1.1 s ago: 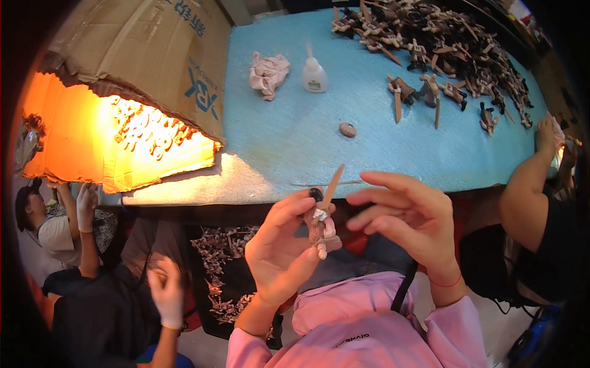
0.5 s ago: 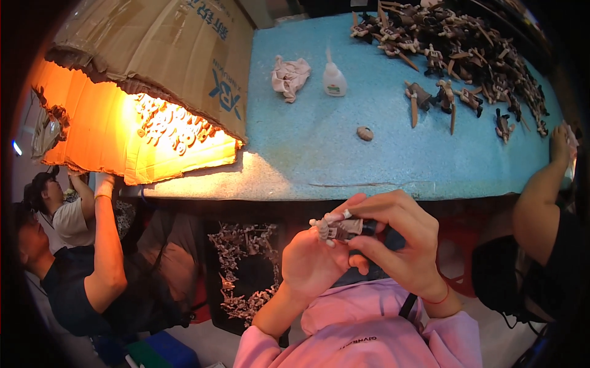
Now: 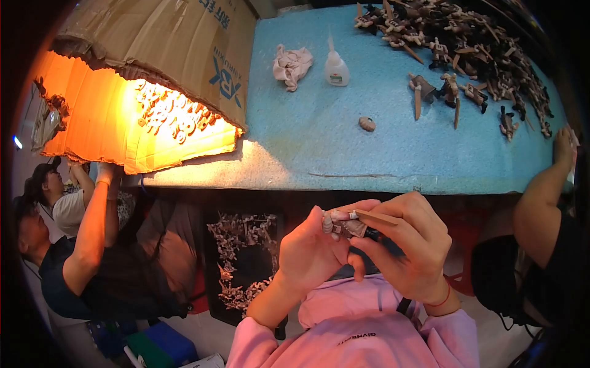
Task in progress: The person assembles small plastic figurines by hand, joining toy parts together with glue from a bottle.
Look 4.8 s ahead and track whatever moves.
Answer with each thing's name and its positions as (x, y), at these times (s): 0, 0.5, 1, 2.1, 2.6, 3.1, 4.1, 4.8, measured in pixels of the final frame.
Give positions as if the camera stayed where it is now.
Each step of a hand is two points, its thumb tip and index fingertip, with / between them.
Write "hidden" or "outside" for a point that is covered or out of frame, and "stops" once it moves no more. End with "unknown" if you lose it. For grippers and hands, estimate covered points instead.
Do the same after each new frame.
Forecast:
plastic figurine with sword: (350, 226) (352, 234) (360, 235) (361, 230) (369, 224) (379, 220) (401, 222) (405, 218)
left hand: (304, 202)/(367, 199) (299, 224)/(366, 209) (329, 245)/(368, 212) (368, 255)/(363, 207) (384, 251)/(369, 203) (394, 247)/(380, 198) (401, 242)/(400, 195) (404, 243)/(413, 193)
right hand: (359, 246)/(367, 215) (358, 252)/(369, 223) (369, 250)/(375, 219) (371, 244)/(367, 179) (372, 241)/(368, 178) (382, 235)/(378, 174) (402, 237)/(402, 172) (407, 229)/(406, 166)

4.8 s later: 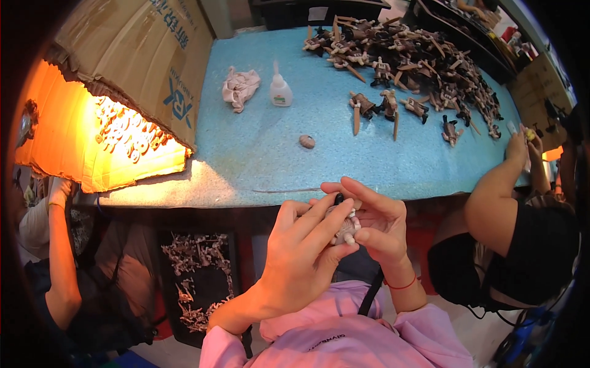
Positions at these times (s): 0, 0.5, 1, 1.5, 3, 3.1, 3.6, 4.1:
plastic figurine with sword: (346, 225) (330, 221) (334, 227) (336, 224) (335, 205) (343, 177) hidden hidden
left hand: (347, 249)/(350, 201) (335, 243)/(334, 200) (293, 220)/(332, 205) (296, 208)/(332, 197) (328, 234)/(322, 188) (311, 227)/(300, 181) (291, 239)/(299, 219) (294, 248)/(304, 230)
right hand: (349, 236)/(344, 178) (340, 238)/(338, 172) (350, 246)/(367, 166) (356, 243)/(352, 188) (340, 216)/(364, 131) (349, 186)/(358, 112) outside (387, 8)/(386, 14)

